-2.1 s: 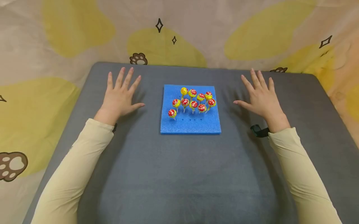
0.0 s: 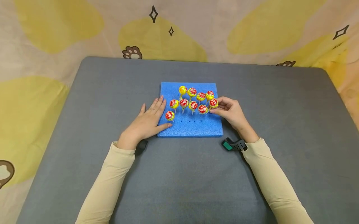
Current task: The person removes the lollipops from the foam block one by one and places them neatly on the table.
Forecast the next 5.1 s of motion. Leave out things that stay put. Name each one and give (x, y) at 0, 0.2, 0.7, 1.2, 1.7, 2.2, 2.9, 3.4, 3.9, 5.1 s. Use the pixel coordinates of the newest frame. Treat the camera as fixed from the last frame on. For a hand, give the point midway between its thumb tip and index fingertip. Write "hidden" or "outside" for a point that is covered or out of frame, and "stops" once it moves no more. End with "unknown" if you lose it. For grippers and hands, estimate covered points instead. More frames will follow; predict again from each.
yellow and red wrapped lollipop: (213, 104) (213, 104) (215, 103) (227, 93) (228, 94) stops
right hand: (209, 109) (208, 109) (209, 107) (221, 96) (225, 98) (225, 100) (227, 101) (229, 100) (227, 95) (208, 96)

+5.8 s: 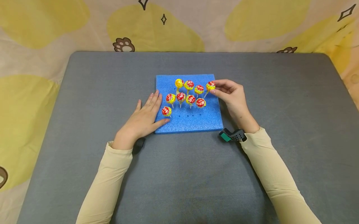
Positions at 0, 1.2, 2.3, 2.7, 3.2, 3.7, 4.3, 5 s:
yellow and red wrapped lollipop: (210, 87) (220, 81) (237, 84) (238, 88) (236, 88) (235, 89) (234, 89) (234, 92)
right hand: (209, 87) (220, 80) (239, 79) (239, 84) (236, 83) (236, 83) (234, 83) (239, 81)

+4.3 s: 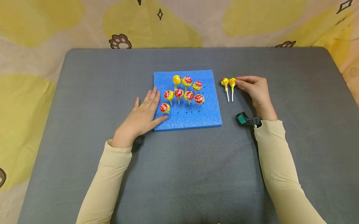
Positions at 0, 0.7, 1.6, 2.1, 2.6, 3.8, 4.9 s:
yellow and red wrapped lollipop: (199, 100) (199, 100) (199, 100) (199, 100) (199, 100) (201, 95) (209, 87)
right hand: (233, 79) (238, 77) (220, 80) (205, 93) (199, 98) (201, 93) (210, 84)

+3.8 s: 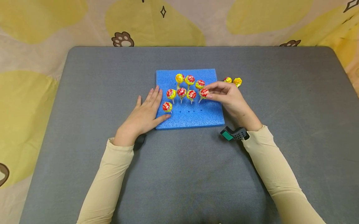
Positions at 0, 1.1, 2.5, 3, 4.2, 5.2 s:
yellow and red wrapped lollipop: (204, 95) (212, 87) (230, 78) (247, 74) (246, 82) (245, 83)
right hand: (204, 92) (213, 83) (232, 73) (250, 70) (247, 77) (246, 78)

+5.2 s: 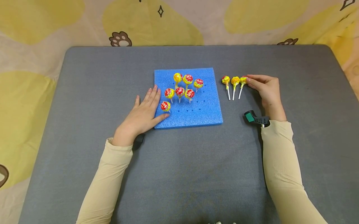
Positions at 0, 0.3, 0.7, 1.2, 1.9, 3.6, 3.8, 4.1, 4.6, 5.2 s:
right hand: (244, 77) (244, 77) (245, 76) (247, 78) (240, 73) (237, 78) (240, 77) (243, 75) (221, 76) (197, 83)

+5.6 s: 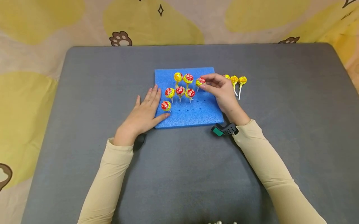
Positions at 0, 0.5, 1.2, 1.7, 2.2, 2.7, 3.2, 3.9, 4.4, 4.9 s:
yellow and red wrapped lollipop: (200, 83) (203, 80) (206, 78) (209, 76) (226, 75) (245, 71) (255, 75) (252, 82) stops
right hand: (198, 82) (204, 79) (208, 74) (211, 72) (229, 70) (248, 67) (257, 71) (253, 77) (250, 77) (250, 78)

